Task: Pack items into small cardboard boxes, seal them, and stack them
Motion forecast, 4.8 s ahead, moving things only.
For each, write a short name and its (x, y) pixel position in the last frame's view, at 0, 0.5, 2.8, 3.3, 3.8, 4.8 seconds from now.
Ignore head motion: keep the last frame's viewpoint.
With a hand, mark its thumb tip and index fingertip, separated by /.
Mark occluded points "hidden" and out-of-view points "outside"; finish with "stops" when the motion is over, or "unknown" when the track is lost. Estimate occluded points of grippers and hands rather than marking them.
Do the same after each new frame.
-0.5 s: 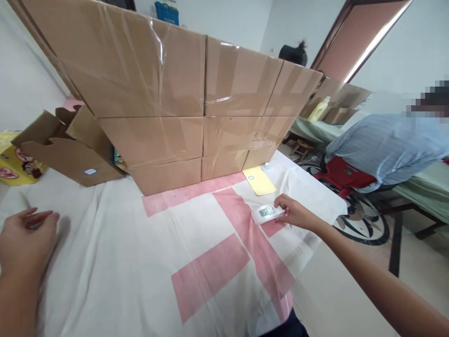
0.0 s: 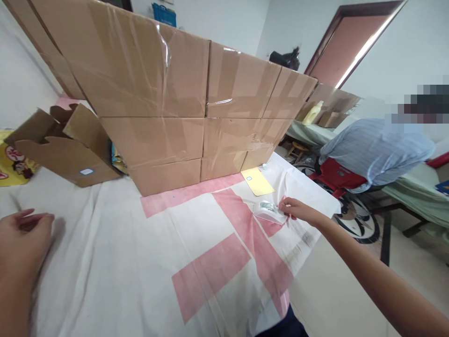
small brown cardboard box: (69, 147) (69, 147) hidden (216, 272) (222, 266) (217, 262)
yellow snack box: (14, 161) (14, 161) hidden hidden (193, 207) (201, 242)
right hand: (278, 209)/(282, 212) (278, 208)/(279, 204) outside (218, 302)/(213, 308) (226, 300)/(222, 312) (255, 217)/(251, 192)

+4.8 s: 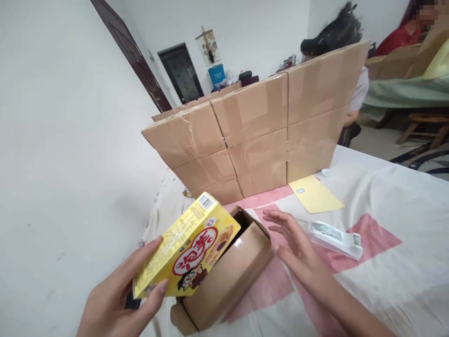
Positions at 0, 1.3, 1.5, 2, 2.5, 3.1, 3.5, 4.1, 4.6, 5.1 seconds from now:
small brown cardboard box: (224, 273) (216, 271) (217, 275) (217, 274) (214, 281) (212, 288) (213, 295) (217, 323) outside outside
yellow snack box: (188, 249) (218, 266) (216, 275) (214, 279) (215, 280) (218, 277) (218, 272) (219, 263) stops
left hand: (163, 273)/(162, 240) (204, 278)/(203, 274) (201, 284)/(198, 279) (197, 291)/(197, 282) (201, 298)/(199, 285) (201, 300)/(203, 280) (204, 302)/(206, 272) (181, 334)/(164, 286) (188, 336)/(189, 316) outside
right hand: (271, 241)/(267, 213) (259, 289)/(248, 225) (261, 300)/(245, 227) (260, 298)/(244, 227) (260, 299)/(243, 228) (260, 301)/(242, 228) (260, 303)/(243, 228) (256, 296)/(246, 234) (257, 300)/(245, 237) (266, 336)/(246, 268)

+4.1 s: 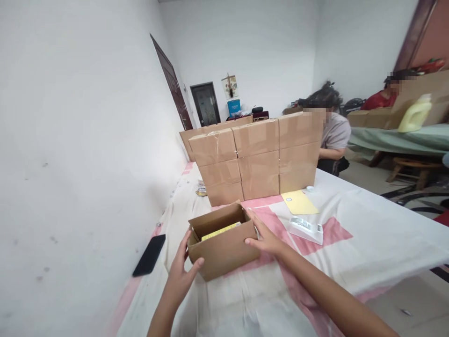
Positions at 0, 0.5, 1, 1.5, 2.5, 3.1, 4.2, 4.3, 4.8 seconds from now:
small brown cardboard box: (223, 243) (225, 247) (228, 257) (227, 254) (227, 250) (227, 250) stops
left hand: (199, 254)/(189, 232) (204, 253)/(204, 249) (206, 269)/(205, 267) (198, 250)/(185, 230) (240, 254)/(237, 239) (240, 255)/(237, 238) (240, 254)/(234, 237) stops
right hand: (246, 243)/(244, 209) (246, 242)/(243, 212) (249, 255)/(242, 227) (248, 252)/(246, 222) (287, 222)/(282, 212) (308, 228)/(312, 226) (317, 229)/(320, 229) (318, 229)/(320, 229) (326, 233)/(322, 228)

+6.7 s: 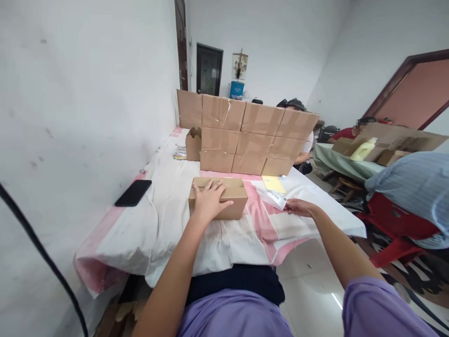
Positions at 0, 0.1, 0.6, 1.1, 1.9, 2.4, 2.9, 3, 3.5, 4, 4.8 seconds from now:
small brown cardboard box: (219, 198) (220, 199) (219, 198) (221, 199) (222, 205) (221, 207) (222, 206) (222, 206) (224, 207) (225, 204) (219, 178)
strip of clear tape: hidden hidden hidden hidden (241, 185) (233, 182) hidden hidden hidden hidden (229, 180)
left hand: (233, 200)/(228, 190) (233, 201)/(228, 190) (233, 201)/(227, 190) (235, 200)/(228, 189) (240, 205)/(230, 190) (239, 205)/(231, 190) (240, 206)/(231, 190) (241, 206)/(231, 190) (242, 208)/(233, 190) (238, 207)/(233, 191) (243, 214)/(244, 214)
right hand: (285, 205)/(288, 207) (285, 204)/(287, 207) (289, 206)/(288, 207) (283, 207)/(288, 206) (246, 191)/(240, 180) (233, 186)/(232, 182) unknown

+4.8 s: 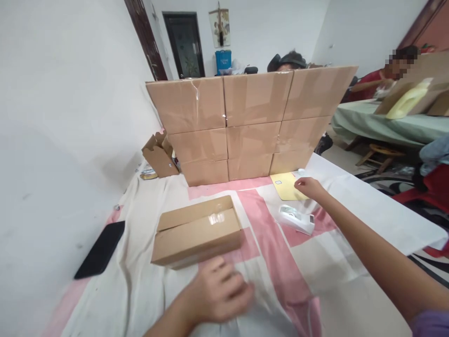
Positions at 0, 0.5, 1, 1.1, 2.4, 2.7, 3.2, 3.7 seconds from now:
yellow label backing sheet: (288, 186) (282, 186) (277, 180) (279, 181) (216, 165) (216, 157) (226, 157) (222, 150)
small blue-bordered white label: (279, 183) (279, 183) (273, 180) (274, 180) (211, 183) (205, 175) (209, 176) (213, 177)
left hand: (247, 285)/(248, 288) (291, 295)/(295, 285) (279, 289)/(287, 280) (278, 288)/(285, 280) (201, 170)/(193, 153) (206, 173)/(197, 158) (201, 174)/(207, 160) (211, 176)/(205, 166)
right hand: (295, 185)/(294, 187) (282, 186)/(290, 183) (283, 186)/(283, 184) (284, 189)/(284, 186) (219, 176)/(217, 172) (219, 171)/(214, 170) (223, 170)/(218, 170) (234, 163)/(229, 163)

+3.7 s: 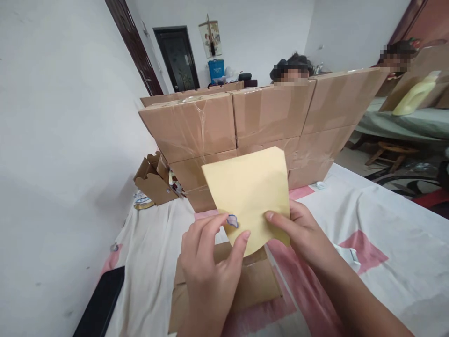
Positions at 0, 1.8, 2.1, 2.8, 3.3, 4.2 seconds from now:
yellow label backing sheet: (251, 198) hidden (307, 203) (311, 214) (301, 207) (303, 203)
small blue-bordered white label: (233, 221) (224, 225) (225, 224) (239, 229) (233, 229) (233, 226)
left hand: (235, 229)/(228, 219) (214, 226)/(212, 220) (214, 231)/(215, 224) (235, 231)/(236, 234) (227, 224)/(228, 231) (228, 224)/(227, 232)

